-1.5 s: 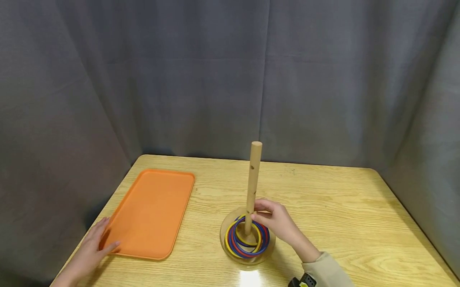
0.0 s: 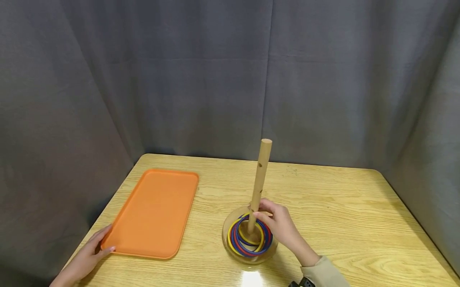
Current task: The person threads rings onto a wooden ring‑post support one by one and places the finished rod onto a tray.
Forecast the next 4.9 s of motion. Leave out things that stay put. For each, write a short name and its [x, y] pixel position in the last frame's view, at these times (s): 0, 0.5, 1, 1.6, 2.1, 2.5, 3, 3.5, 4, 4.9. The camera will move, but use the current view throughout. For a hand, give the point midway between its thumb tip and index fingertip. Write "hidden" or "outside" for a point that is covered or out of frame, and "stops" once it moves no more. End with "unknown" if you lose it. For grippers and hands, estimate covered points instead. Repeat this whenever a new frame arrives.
orange plastic tray: [155, 212] [167, 213] [186, 216] [208, 221] [223, 224] [229, 225] [236, 225] stops
wooden ring post with colored rings: [253, 215] [262, 209] [265, 207] [267, 206] [267, 205] [264, 205] [257, 203] [250, 199] [246, 201] [245, 203]
left hand: [123, 230] [135, 228] [153, 226] [175, 227] [189, 236] [197, 243] [205, 248] stops
right hand: [250, 206] [259, 199] [262, 197] [265, 195] [265, 196] [262, 195] [254, 193] [247, 190] [244, 191] [243, 193]

